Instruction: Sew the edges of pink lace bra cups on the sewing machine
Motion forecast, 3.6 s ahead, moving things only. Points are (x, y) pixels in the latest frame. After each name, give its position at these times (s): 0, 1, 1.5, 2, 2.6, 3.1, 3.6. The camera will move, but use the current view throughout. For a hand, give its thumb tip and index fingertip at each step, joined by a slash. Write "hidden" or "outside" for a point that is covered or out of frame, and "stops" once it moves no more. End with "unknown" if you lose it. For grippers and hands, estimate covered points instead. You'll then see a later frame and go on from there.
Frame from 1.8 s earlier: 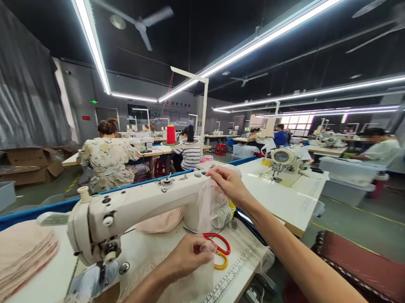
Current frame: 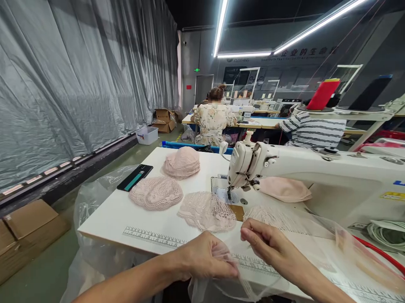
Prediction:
sheer pale pink mesh fabric: (237, 265) (262, 213) (314, 234) outside (289, 281) (299, 298) outside
right hand: (255, 229)/(265, 245) (317, 236)/(318, 228) (373, 264)/(371, 262) outside (318, 279)/(316, 284) (333, 268)/(342, 300) outside/(281, 256)

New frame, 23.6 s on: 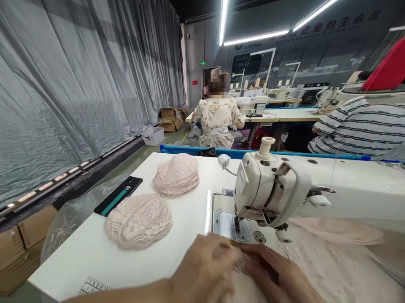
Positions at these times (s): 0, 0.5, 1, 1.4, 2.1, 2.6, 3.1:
pink lace bra cup: (239, 278) (229, 271) (237, 257) (239, 247) (237, 240) (236, 238) (228, 222)
left hand: (249, 286)/(250, 260) (239, 243)/(244, 242) (245, 243)/(244, 245) (251, 235)/(243, 239) (253, 251)/(252, 262) (256, 264)/(252, 276) (249, 242)/(248, 247)
right hand: (262, 256)/(258, 252) (263, 269)/(257, 253) (263, 257)/(257, 244) (268, 291)/(257, 252) (278, 271)/(266, 273) (274, 277)/(266, 286) (265, 257)/(259, 243)

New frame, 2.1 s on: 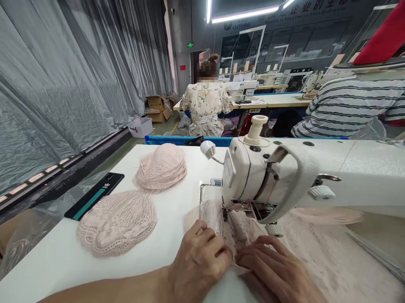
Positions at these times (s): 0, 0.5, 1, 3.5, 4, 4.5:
pink lace bra cup: (225, 234) (223, 232) (215, 215) (198, 216) (193, 297) hidden
left hand: (241, 245)/(240, 255) (244, 257)/(240, 269) (237, 234)/(236, 239) (242, 259)/(218, 237) outside unknown
right hand: (266, 262)/(254, 267) (262, 269)/(254, 278) (253, 249)/(247, 234) unknown

